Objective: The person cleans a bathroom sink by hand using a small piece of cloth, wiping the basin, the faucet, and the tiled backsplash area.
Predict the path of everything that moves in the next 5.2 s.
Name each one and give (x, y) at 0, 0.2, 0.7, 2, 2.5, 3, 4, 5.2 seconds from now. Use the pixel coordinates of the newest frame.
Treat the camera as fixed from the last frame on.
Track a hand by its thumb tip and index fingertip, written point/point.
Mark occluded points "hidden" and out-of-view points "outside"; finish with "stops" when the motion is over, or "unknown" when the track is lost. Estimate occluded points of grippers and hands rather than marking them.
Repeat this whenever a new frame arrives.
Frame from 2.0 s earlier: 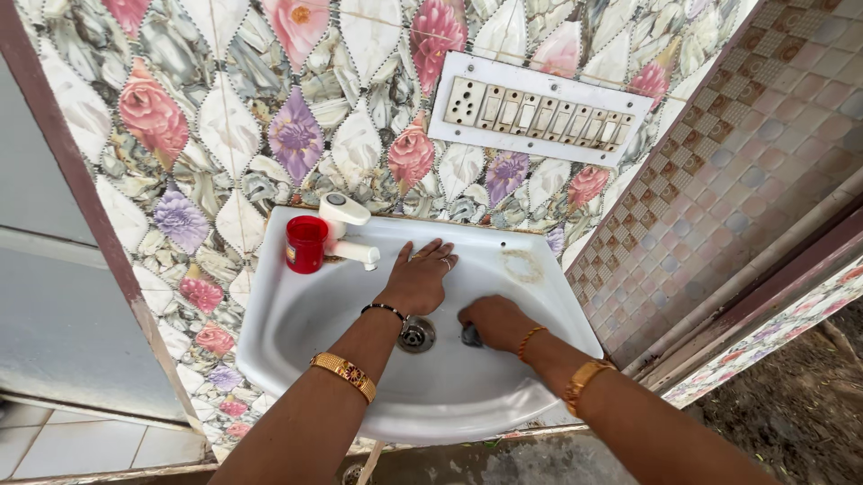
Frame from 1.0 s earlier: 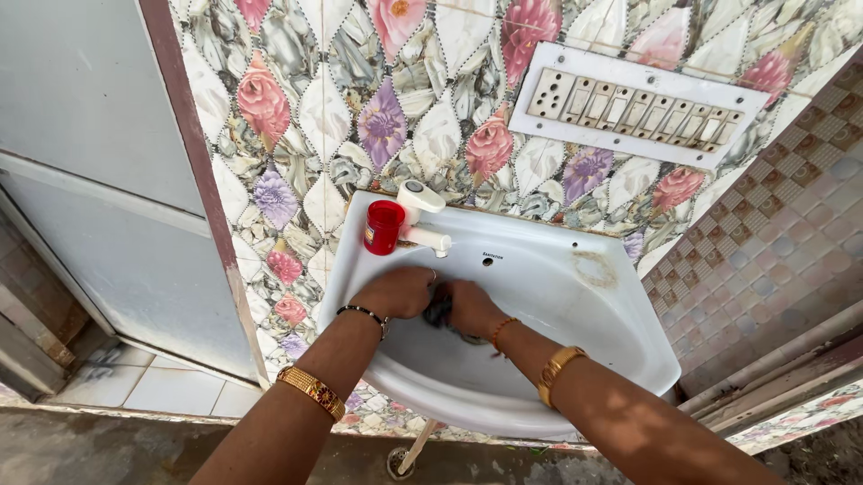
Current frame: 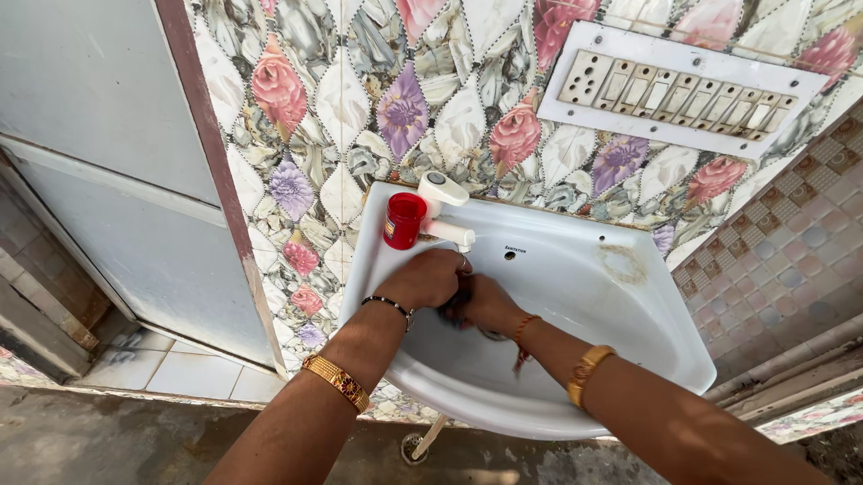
small blue-grey cloth: (454, 304) (445, 304) (588, 358) (602, 394) (603, 377) (516, 352) (456, 327) (409, 337)
left hand: (446, 279)/(464, 273) (445, 275)/(463, 270) (443, 281)/(464, 276) (490, 351)/(500, 343) (455, 335)/(466, 325) (430, 304)/(450, 285) (434, 293)/(454, 257) (393, 257)/(416, 236)
right hand: (448, 323)/(442, 313) (432, 316)/(431, 306) (589, 369)/(592, 358) (591, 383)/(589, 389) (611, 374)/(606, 363) (516, 349)/(513, 341) (455, 314)/(457, 317) (411, 341)/(415, 328)

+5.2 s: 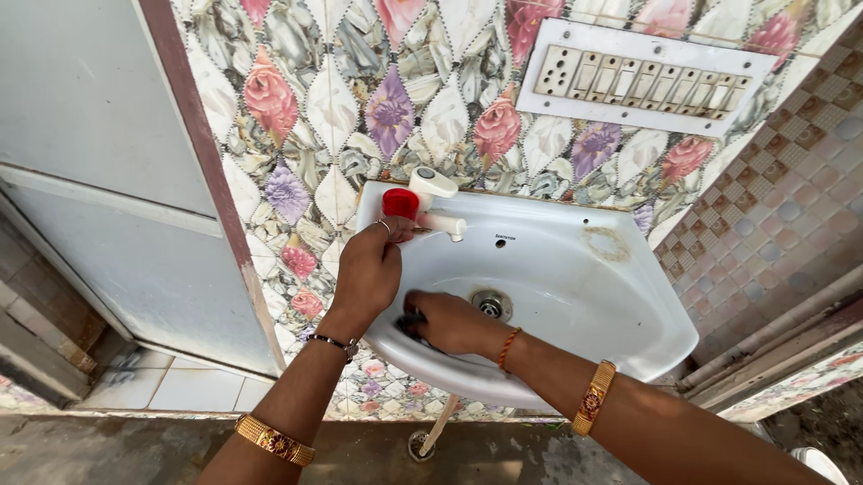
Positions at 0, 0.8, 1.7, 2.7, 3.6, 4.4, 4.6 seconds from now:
small blue-grey cloth: (410, 325) (390, 280) (417, 325) (556, 361) (632, 341) (648, 329) (653, 320)
left hand: (389, 246)/(408, 226) (318, 217)/(344, 204) (418, 268)/(426, 266) (511, 351)/(477, 381) (529, 353)/(497, 377) (529, 365)/(498, 379) (529, 363)/(502, 378)
right hand: (412, 327)/(415, 316) (382, 276)/(383, 267) (420, 325)/(424, 321) (573, 368)/(557, 356) (648, 337)/(628, 331) (666, 333)/(651, 311) (655, 322)/(657, 297)

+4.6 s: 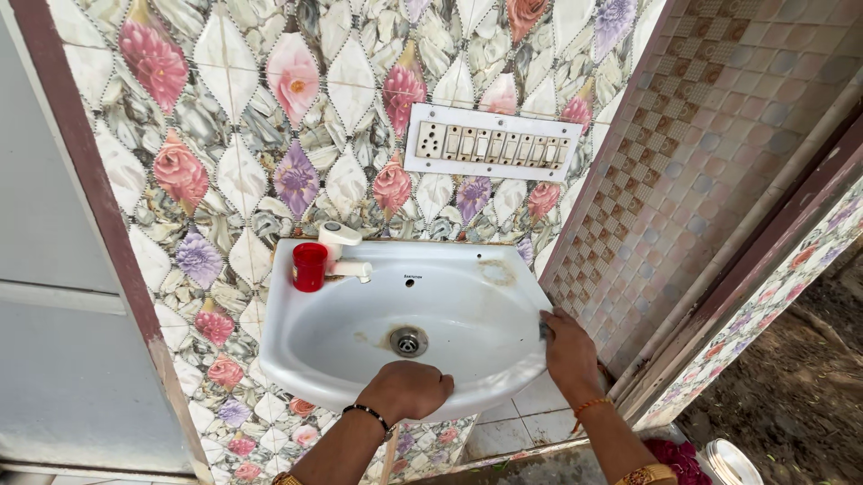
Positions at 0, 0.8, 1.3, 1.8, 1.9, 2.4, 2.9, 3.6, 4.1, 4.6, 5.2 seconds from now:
small blue-grey cloth: (545, 330) (510, 294) (490, 274) (487, 264) (487, 264) (485, 264) (485, 263) (445, 244) (488, 249) (488, 270) (492, 280)
left hand: (444, 379)/(425, 400) (445, 357)/(437, 362) (440, 317)/(450, 269) (419, 310)/(433, 268) (420, 310)/(434, 268) (421, 308)/(433, 267) (420, 307)/(433, 266) (417, 296)/(416, 254) (408, 291)/(402, 243) (410, 294)/(410, 250) (416, 296)/(420, 254)
right hand: (546, 331)/(545, 310) (499, 289)/(489, 261) (493, 287)/(494, 261) (500, 264)/(493, 258) (500, 267)/(489, 263) (497, 264)/(490, 260) (500, 263)/(487, 259) (450, 251)/(446, 239) (497, 259)/(496, 252) (500, 273)/(489, 266) (503, 278)/(491, 271)

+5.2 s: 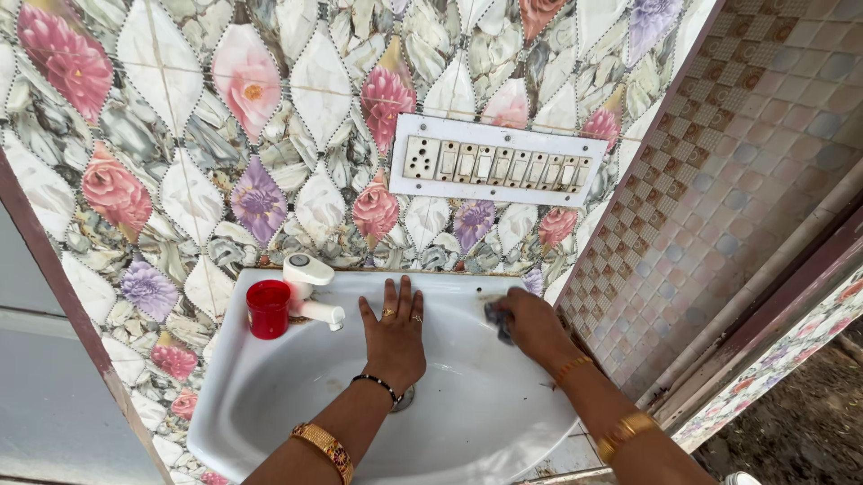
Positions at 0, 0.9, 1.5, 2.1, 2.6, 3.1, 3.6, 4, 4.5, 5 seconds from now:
small blue-grey cloth: (498, 319) (503, 390) (503, 411) (484, 418) (471, 418) (354, 385) (367, 391) (363, 434) (473, 437) (428, 457)
left hand: (409, 341)/(416, 290) (405, 344)/(435, 298) (406, 349)/(434, 301) (406, 343)/(435, 306) (322, 431)/(326, 425) (318, 421)/(326, 415) (326, 403)/(339, 385) (343, 455)/(347, 418) (467, 452)/(472, 447) outside
right hand: (511, 318)/(498, 308) (501, 371)/(491, 366) (500, 393)/(499, 380) (476, 401)/(465, 403) (451, 395)/(446, 391) (355, 382)/(344, 370) (368, 391)/(364, 383) (372, 436)/(362, 412) (498, 391)/(493, 377) (502, 391)/(496, 386)

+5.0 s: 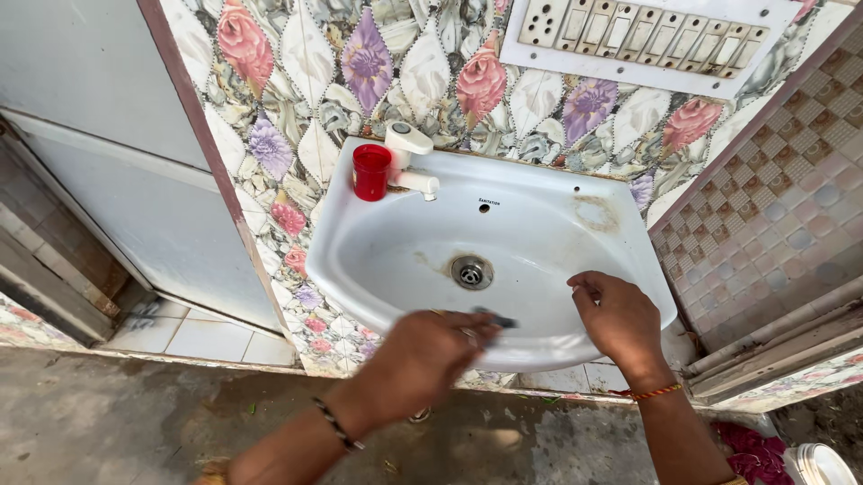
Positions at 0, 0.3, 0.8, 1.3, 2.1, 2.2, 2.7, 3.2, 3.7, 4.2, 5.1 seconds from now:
small blue-grey cloth: (495, 321) (542, 340) (505, 329) (362, 274) (416, 311) (441, 320) (484, 348) (416, 339) (560, 350) (479, 335) (621, 311)
left hand: (480, 349)/(487, 345) (522, 385)/(548, 363) (479, 378)/(507, 338) (345, 304)/(362, 281) (396, 367)/(421, 327) (410, 379)/(434, 335) (398, 346)/(404, 326) (398, 335)/(401, 321) (401, 337)/(406, 322) (406, 338)/(409, 326) (510, 377)/(494, 350)
right hand: (577, 290)/(571, 285) (575, 294)/(564, 296) (529, 323)/(529, 330) (546, 317)/(539, 326) (509, 307)/(507, 293) (456, 326)/(464, 296) (483, 354)/(498, 317) (413, 351)/(419, 319) (534, 367)/(568, 342) (445, 371)/(459, 326) (624, 328)/(603, 311)

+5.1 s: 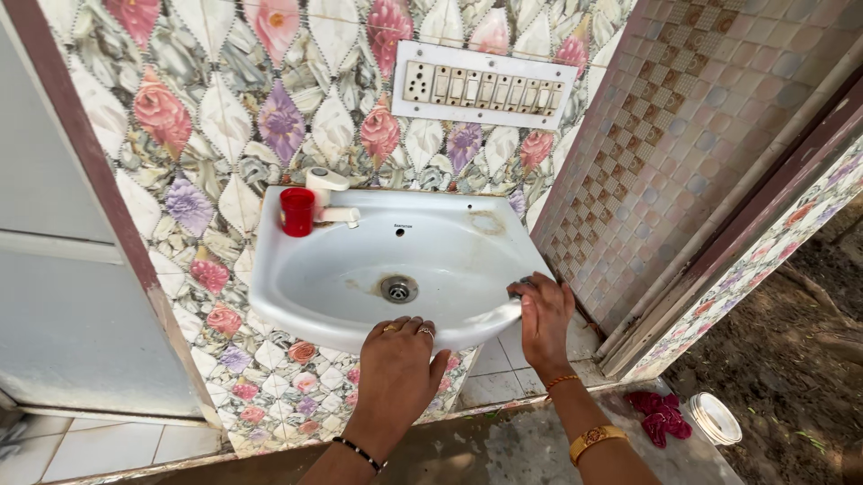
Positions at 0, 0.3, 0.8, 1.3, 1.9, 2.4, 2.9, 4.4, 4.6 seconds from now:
small blue-grey cloth: (520, 286) (508, 290) (531, 266) (488, 217) (521, 224) (500, 215) (485, 212) (495, 234) (475, 218)
left hand: (446, 350)/(430, 332) (491, 344)/(477, 316) (526, 323)/(496, 321) (538, 309)/(502, 318) (533, 306)/(500, 313) (532, 308)/(496, 313) (533, 313)/(496, 325) stops
right hand: (525, 296)/(509, 291) (516, 308)/(501, 296) (543, 274)/(521, 264) (493, 232)/(482, 215) (504, 256)/(511, 215) (488, 274)/(497, 214) (476, 233)/(477, 208) (495, 233)/(485, 224) (478, 219)/(470, 211)

